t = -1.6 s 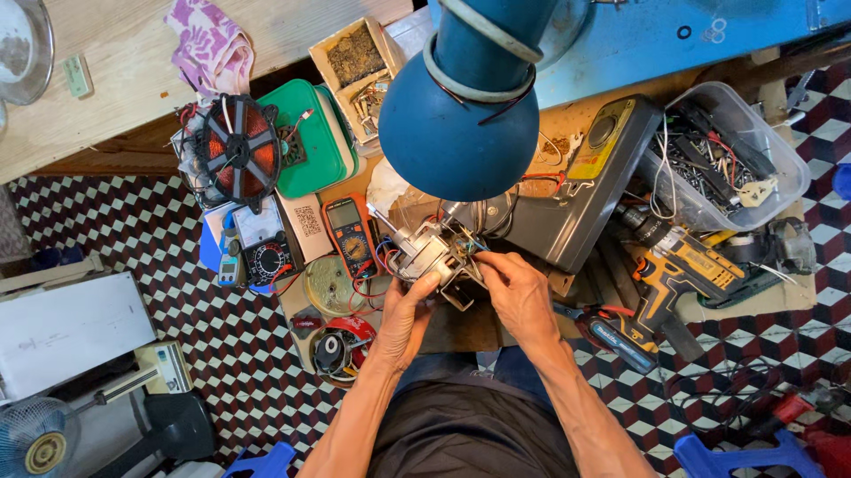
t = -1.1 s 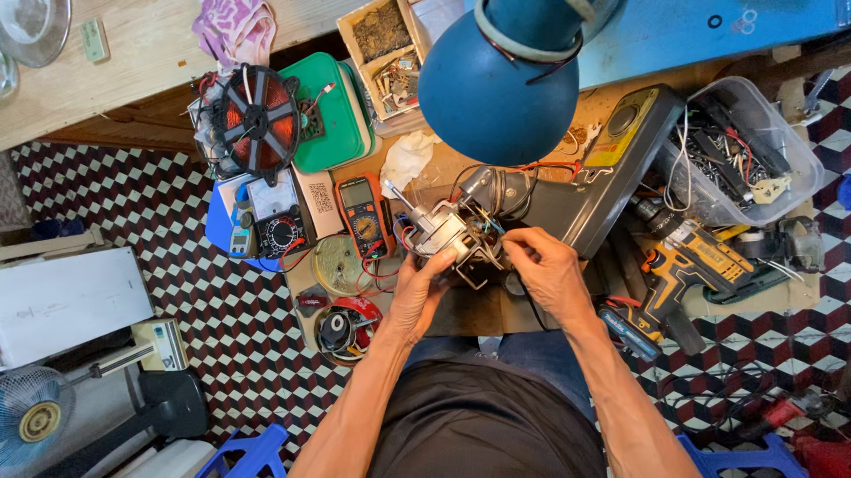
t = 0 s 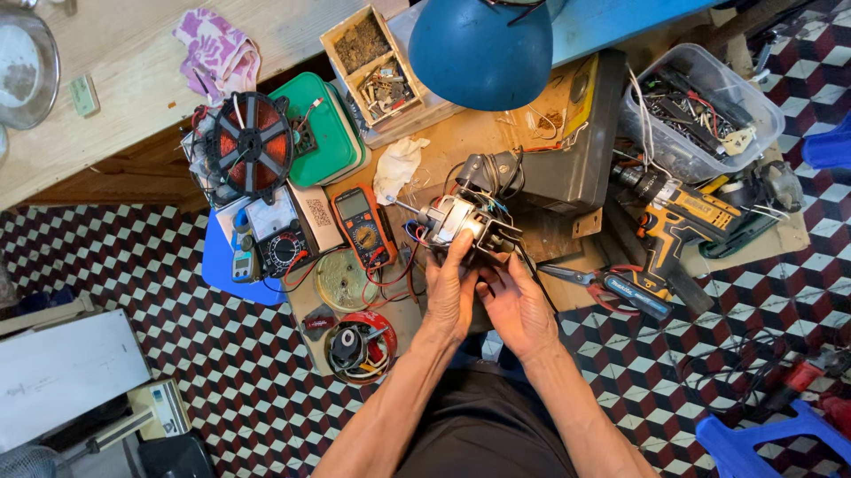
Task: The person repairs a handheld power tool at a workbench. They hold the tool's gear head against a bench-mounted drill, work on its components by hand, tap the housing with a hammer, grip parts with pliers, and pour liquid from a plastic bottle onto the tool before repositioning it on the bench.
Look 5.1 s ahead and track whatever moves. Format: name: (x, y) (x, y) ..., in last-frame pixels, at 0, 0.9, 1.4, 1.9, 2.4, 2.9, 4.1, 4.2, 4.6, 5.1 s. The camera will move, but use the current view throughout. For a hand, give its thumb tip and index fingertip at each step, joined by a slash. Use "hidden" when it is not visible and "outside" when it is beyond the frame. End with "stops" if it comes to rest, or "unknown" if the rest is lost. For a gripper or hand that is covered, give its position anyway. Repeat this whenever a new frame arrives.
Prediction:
silver electric fan motor with shaft and bracket: (461, 226) (461, 231) (457, 242) (455, 239) (457, 240) (457, 241) (463, 239) (463, 239) (468, 242) (482, 239)
left hand: (464, 239)/(451, 221) (469, 245)/(452, 226) (464, 251)/(442, 235) (465, 249)/(445, 233) (465, 250)/(442, 234) (466, 251)/(443, 235) (468, 271)/(473, 189) (463, 272)/(479, 192) (447, 271)/(486, 204) (492, 273)/(499, 216)
right hand: (516, 259)/(502, 254) (501, 270)/(512, 229) (503, 275)/(505, 230) (501, 274)/(504, 229) (502, 278)/(503, 227) (505, 280)/(501, 234) (506, 272)/(506, 227) (505, 273)/(506, 227) (501, 277)/(512, 229) (594, 307)/(610, 288)

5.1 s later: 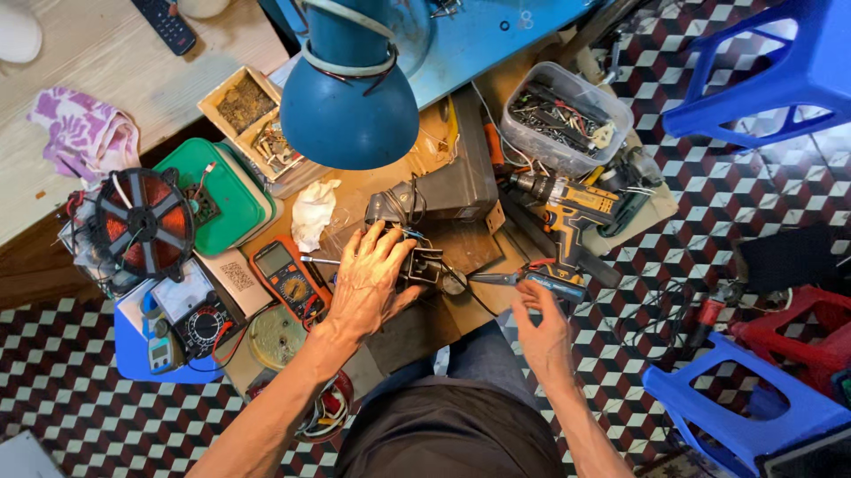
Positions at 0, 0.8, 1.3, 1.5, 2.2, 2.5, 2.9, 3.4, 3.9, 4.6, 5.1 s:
silver electric fan motor with shaft and bracket: (403, 263) (408, 255) (404, 257) (404, 260) (384, 254) (385, 247) (383, 247) (387, 246) (400, 241) (497, 258) (465, 261)
dark gray fan base with yellow control panel: (455, 170) (455, 170) (455, 170) (455, 170) (455, 170) (455, 170) (455, 170) (455, 170) (462, 162) (483, 178) (474, 170)
yellow and black cordless drill: (574, 210) (579, 210) (629, 139) (601, 94) stops
hammer with wooden handle: (529, 226) (529, 226) (529, 226) (529, 226) (514, 209) (523, 214) (539, 232) (525, 334) (526, 350) (645, 309) (595, 272)
left hand: (418, 294)/(411, 240) (417, 284)/(413, 235) (416, 284)/(413, 233) (416, 288)/(412, 236) (360, 298)/(340, 291) (366, 278)/(346, 269) (377, 277)/(351, 263) (373, 285)/(402, 223) (380, 267)/(413, 217) (522, 292)/(477, 223) (505, 281)/(430, 248)
right hand: (515, 303)/(524, 281) (551, 250)/(582, 241) (586, 183)/(601, 175) (583, 145)/(599, 135) (506, 227)/(520, 195) (518, 228)/(538, 210) (538, 256)/(557, 240) (508, 337)/(506, 325) (504, 356)/(509, 349) (595, 305)/(596, 288) (566, 273)/(564, 258)

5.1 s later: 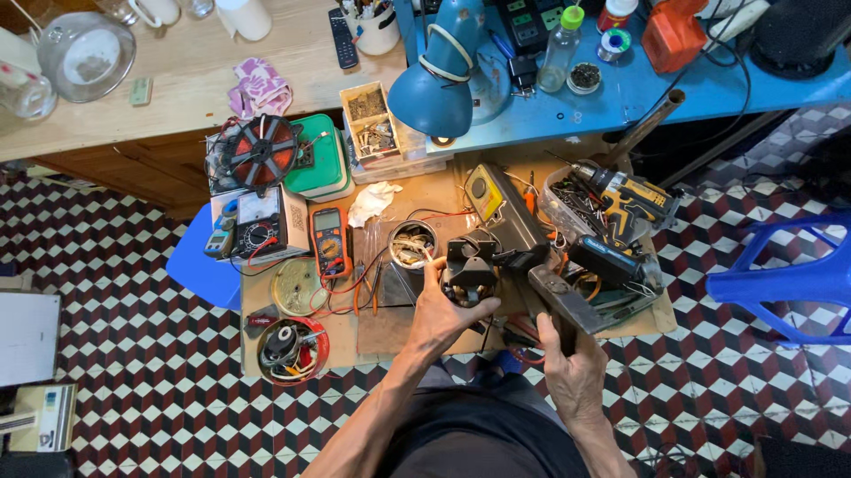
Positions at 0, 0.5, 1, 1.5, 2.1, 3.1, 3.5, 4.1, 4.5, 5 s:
silver electric fan motor with shaft and bracket: (469, 275) (424, 289) (406, 286) (416, 309) (381, 296) (421, 267) (444, 274) (446, 280) (445, 290) (448, 308)
dark gray fan base with yellow control panel: (505, 219) (491, 216) (495, 225) (483, 250) (458, 244) (481, 214) (496, 217) (498, 221) (495, 229) (498, 244)
hammer with wooden handle: (565, 319) (557, 275) (547, 225) (511, 228) (473, 216) (512, 248) (454, 330) (463, 333) (465, 305) (496, 338)
left hand: (494, 305)/(448, 260) (450, 307)/(414, 274) (422, 295)/(413, 276) (427, 337)/(422, 292) (386, 299)/(393, 282) (432, 291)/(427, 262) (453, 300)/(441, 265) (454, 305)/(445, 272) (454, 312)/(444, 277) (457, 331)/(445, 288)
right hand: (545, 321)/(551, 314) (536, 266)/(545, 274) (536, 224)/(544, 220) (503, 228)/(520, 232) (471, 217)/(485, 218) (502, 265)/(515, 254) (453, 322)/(467, 302) (465, 326)/(483, 310) (464, 312)/(494, 293) (500, 334)/(506, 335)

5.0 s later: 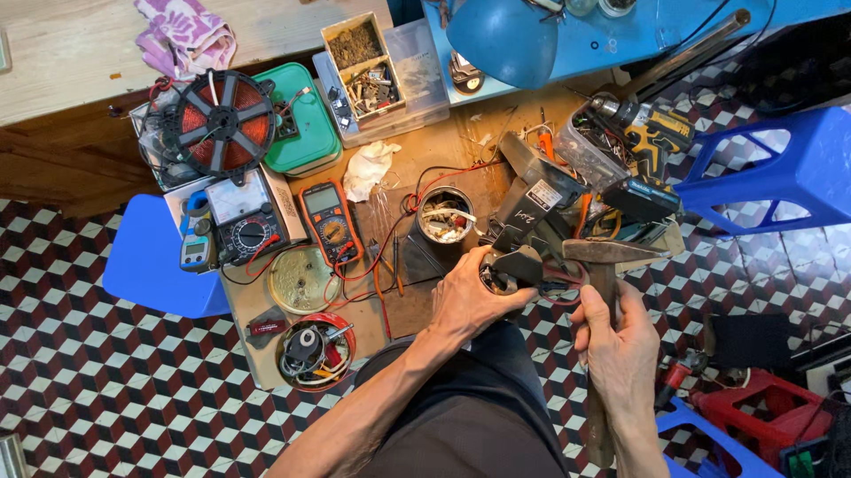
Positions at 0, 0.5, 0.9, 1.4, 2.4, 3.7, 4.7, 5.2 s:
silver electric fan motor with shaft and bracket: (509, 271) (510, 300) (512, 308) (505, 308) (491, 308) (484, 306) (483, 302) (465, 279)
dark gray fan base with yellow control panel: (540, 193) (548, 215) (553, 220) (546, 213) (556, 212) (541, 198) stops
hammer with wooden handle: (602, 299) (603, 337) (571, 342) (572, 316) (544, 352) (534, 340) (597, 414) (639, 361)
left hand: (530, 294)/(494, 250) (525, 325)/(498, 273) (522, 335)/(501, 283) (517, 335)/(497, 282) (494, 341)/(506, 288) (472, 327)/(499, 284) (486, 329)/(494, 283) (458, 328)/(428, 310)
right hand: (589, 292)/(584, 289) (597, 328)/(591, 325) (564, 336)/(560, 336) (574, 312)/(572, 315) (544, 321)/(539, 322) (535, 313)/(528, 309) (581, 405)/(583, 408) (624, 363)/(621, 359)

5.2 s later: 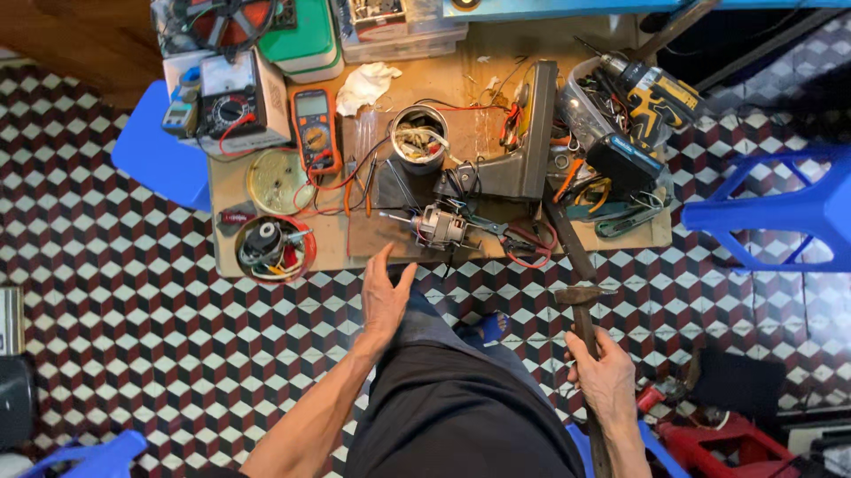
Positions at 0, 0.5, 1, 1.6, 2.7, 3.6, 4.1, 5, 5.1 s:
silver electric fan motor with shaft and bracket: (440, 227) (440, 227) (436, 226) (431, 219) (430, 217) (431, 219) (430, 215) (433, 208) (434, 207)
hammer with wooden handle: (585, 339) (558, 279) (571, 230) (472, 88) stops
left hand: (415, 266)/(391, 243) (420, 245)/(417, 254) (428, 215)/(419, 225) (412, 212)/(408, 218) (405, 201)/(421, 206) (407, 200)/(425, 202) (405, 188)/(400, 207) (429, 150)/(425, 173) (432, 150)/(430, 160)
right hand: (568, 335)/(569, 334) (545, 281)/(546, 290) (559, 236)/(564, 231) (474, 101)/(464, 83) (540, 179)/(551, 189) (581, 242)/(580, 242) (458, 151)/(450, 146) (493, 137)/(493, 130) (518, 136)/(517, 127)

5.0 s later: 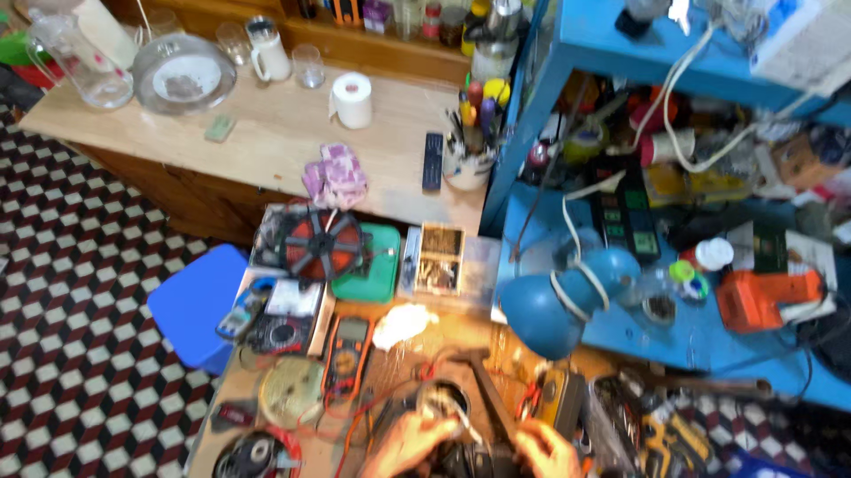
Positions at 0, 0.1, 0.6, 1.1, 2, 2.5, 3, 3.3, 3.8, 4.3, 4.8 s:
dark gray fan base with yellow control panel: (558, 412) (558, 412) (558, 412) (558, 412) (558, 412) (558, 412) (558, 412) (558, 412) (558, 412) (558, 412) (520, 416)
left hand: (451, 426)/(441, 441) (455, 433)/(449, 433) outside outside outside outside outside outside outside outside outside
right hand: (514, 428)/(515, 415) (539, 445)/(539, 429) outside outside outside outside outside outside outside outside (511, 460)/(530, 423)

